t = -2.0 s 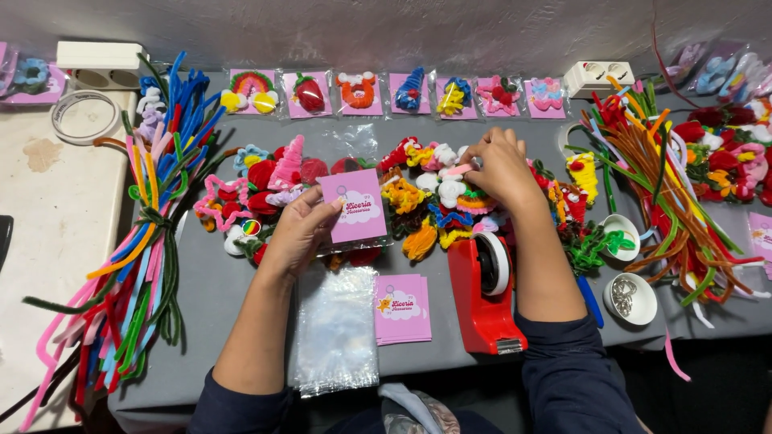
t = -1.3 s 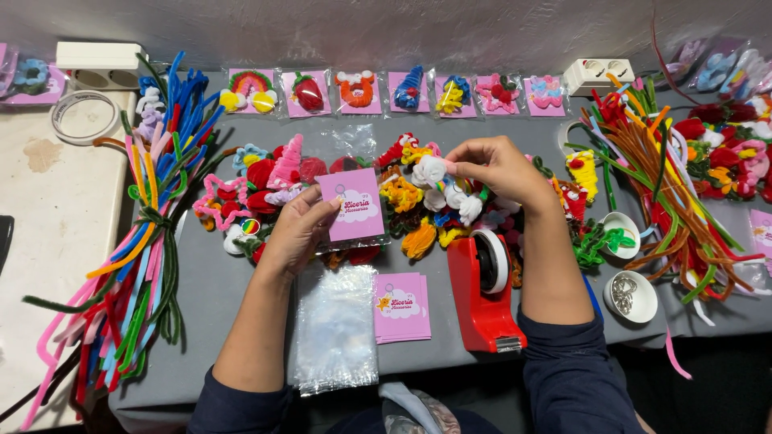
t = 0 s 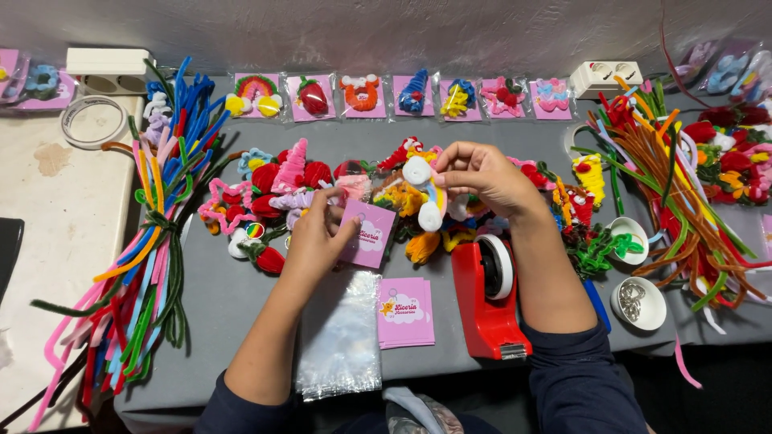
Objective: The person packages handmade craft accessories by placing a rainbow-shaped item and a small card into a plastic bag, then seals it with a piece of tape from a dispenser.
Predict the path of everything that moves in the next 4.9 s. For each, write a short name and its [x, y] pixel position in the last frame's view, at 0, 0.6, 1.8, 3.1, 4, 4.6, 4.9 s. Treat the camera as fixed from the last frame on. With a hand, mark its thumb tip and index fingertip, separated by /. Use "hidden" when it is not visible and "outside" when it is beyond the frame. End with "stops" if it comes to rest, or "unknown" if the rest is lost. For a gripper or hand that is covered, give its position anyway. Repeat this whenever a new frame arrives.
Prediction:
pastel pipe-cleaner rainbow with white clouds: [431, 193] [406, 228] [387, 205] [394, 207] [453, 311] [444, 309] [425, 311]
clear plastic bag with pink card inside: [365, 231] [375, 265] stops
left hand: [355, 222]/[341, 195] [396, 233]/[392, 212] [369, 224]/[364, 213] [383, 232]/[376, 219] [423, 322]/[431, 298] [409, 316]/[426, 301] [414, 322]/[418, 299]
right hand: [435, 182]/[436, 169] [417, 239]/[407, 219] [409, 231]/[405, 193] [409, 213]/[407, 221] [468, 335]/[456, 294] [450, 331]/[441, 299] [448, 307]/[444, 307]

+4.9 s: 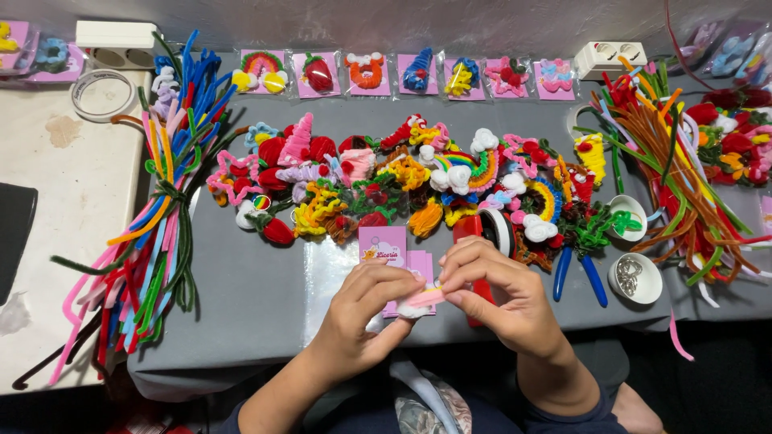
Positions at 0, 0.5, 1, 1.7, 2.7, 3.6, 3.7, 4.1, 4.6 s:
pastel pipe-cleaner rainbow with white clouds: [425, 299] [422, 298] [407, 277] [402, 276] [377, 254] [410, 288] [412, 287] [411, 280] [407, 272]
left hand: [414, 309]/[418, 287] [403, 307]/[402, 277] [408, 279]/[404, 245] [404, 272]/[396, 244] [377, 247]/[368, 226] [421, 291]/[415, 254] [424, 292]/[415, 245] [420, 297]/[407, 265] [403, 294]/[394, 253]
right hand: [448, 295]/[444, 294] [451, 291]/[429, 278] [429, 266]/[423, 261] [419, 261]/[418, 263] [441, 351]/[460, 353] [425, 288]/[412, 270] [424, 287]/[415, 272] [417, 286]/[415, 268] [434, 277]/[429, 263]

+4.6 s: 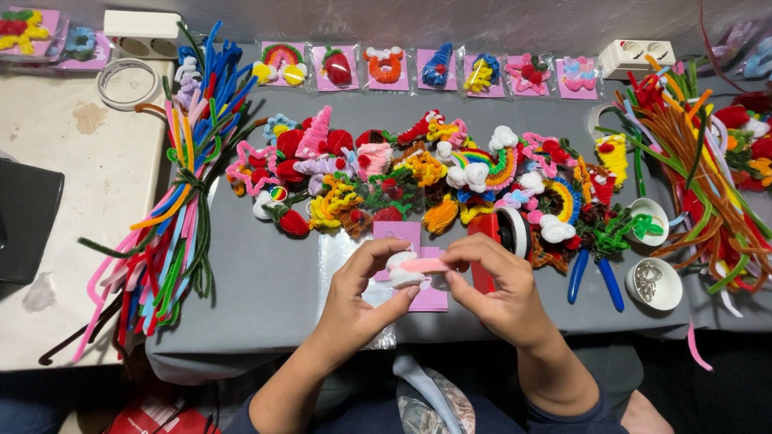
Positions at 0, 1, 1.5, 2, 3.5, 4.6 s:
pastel pipe-cleaner rainbow with white clouds: [420, 268] [427, 269] [444, 281] [446, 285] [439, 275] [423, 259]
left hand: [415, 290]/[407, 248] [415, 298]/[394, 244] [412, 298]/[417, 276] [415, 291]/[419, 290] [432, 289]/[417, 241] [433, 298]/[408, 234]
right hand: [446, 274]/[443, 260] [461, 265]/[450, 259] [473, 265]/[467, 255] [477, 267]/[471, 259] [449, 253]/[443, 254] [426, 246]/[419, 242]

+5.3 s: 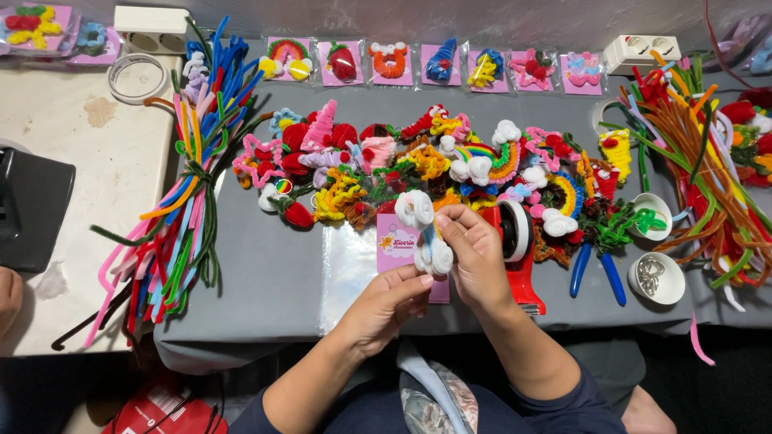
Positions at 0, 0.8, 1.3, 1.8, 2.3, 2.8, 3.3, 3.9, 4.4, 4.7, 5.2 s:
pastel pipe-cleaner rainbow with white clouds: [426, 231] [434, 229] [424, 240] [423, 229] [410, 225] [413, 235] [392, 258] [487, 186] [461, 167] [466, 165] [461, 157]
left hand: [434, 277]/[441, 279] [353, 301]/[347, 311] [330, 312]/[315, 339] [428, 294]/[422, 278] [433, 265]/[429, 269] [328, 234]/[349, 247] [381, 254]/[384, 238] [376, 191]/[380, 177] [377, 190]/[378, 174] [372, 205]/[374, 183] [373, 202]/[376, 189]
right hand: [439, 216]/[436, 215] [447, 215]/[445, 212] [429, 229]/[424, 226] [428, 225]/[420, 221] [427, 221]/[423, 221] [438, 224]/[431, 226] [422, 250]/[410, 248] [500, 186]/[493, 182] [474, 168]/[476, 159] [475, 165]/[476, 158] [471, 157]/[470, 152]

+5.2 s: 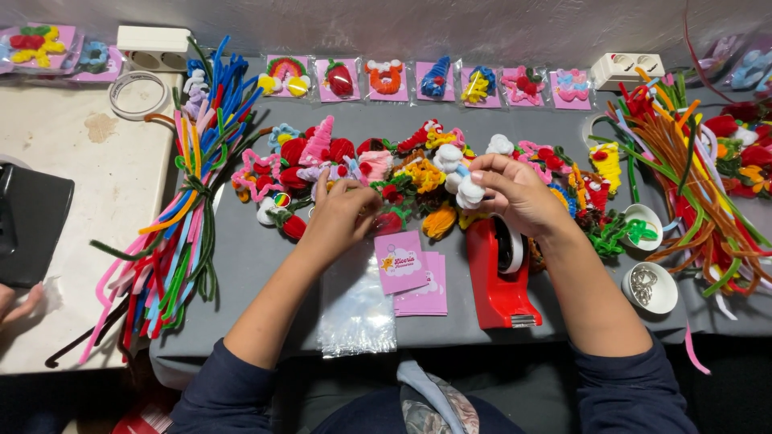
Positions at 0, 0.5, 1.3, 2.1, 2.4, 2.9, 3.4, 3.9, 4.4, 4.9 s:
pastel pipe-cleaner rainbow with white clouds: [460, 175] [443, 166] [446, 176] [425, 202] [416, 204] [425, 167] [426, 168] [413, 189] [411, 193] [408, 196]
clear plastic bag with pink card inside: [399, 253] [405, 246] [406, 255] [400, 251] [398, 247] [405, 212] [396, 197] [390, 201] [391, 207] [390, 212]
left hand: [374, 218]/[377, 206] [394, 212]/[392, 208] [400, 211]/[403, 211] [406, 208]/[412, 203] [408, 204]/[414, 201] [355, 188]/[379, 172] [382, 202]/[388, 193] [376, 201]/[383, 186] [379, 210]/[386, 199] [369, 196]/[395, 198]
right hand: [470, 176]/[468, 170] [464, 176]/[452, 153] [465, 175]/[446, 162] [434, 192]/[421, 187] [417, 204]/[404, 193] [442, 163]/[435, 149] [447, 161]/[446, 137] [433, 190]/[432, 185] [443, 185]/[439, 182] [439, 211]/[426, 190]

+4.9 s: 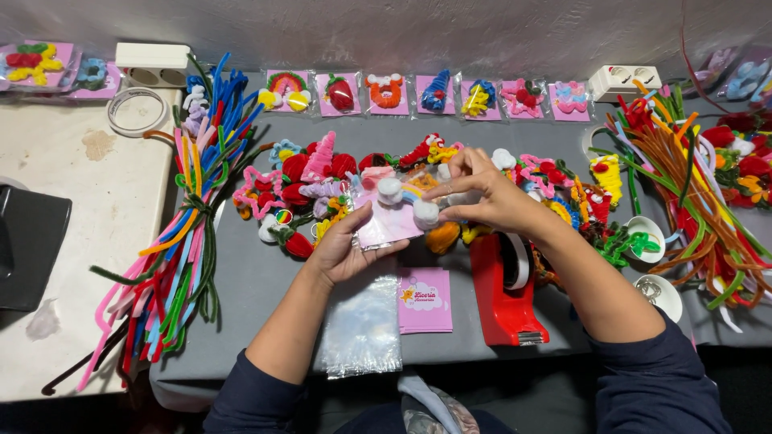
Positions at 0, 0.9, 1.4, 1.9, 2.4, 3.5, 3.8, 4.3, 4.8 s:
pastel pipe-cleaner rainbow with white clouds: [409, 201] [410, 222] [416, 213] [404, 191] [406, 191] [385, 186] [400, 212] [411, 220] [399, 221]
clear plastic bag with pink card inside: [392, 218] [395, 230] [395, 218] [385, 192] [386, 186] [367, 185] [380, 208] [393, 217] [392, 224]
left hand: [371, 202]/[396, 203] [379, 212]/[406, 216] [364, 192]/[404, 198] [365, 201]/[382, 192] [362, 195]/[379, 180] [390, 223]/[365, 186] [408, 251]/[387, 220] [413, 256]/[402, 231] [408, 258]/[403, 241]
right hand: [440, 217]/[427, 196] [432, 246]/[416, 226] [423, 239]/[421, 217] [409, 210]/[410, 196] [406, 209]/[413, 195] [449, 249]/[440, 224] [422, 272]/[420, 247] [427, 277]/[423, 252] [411, 287]/[407, 250]

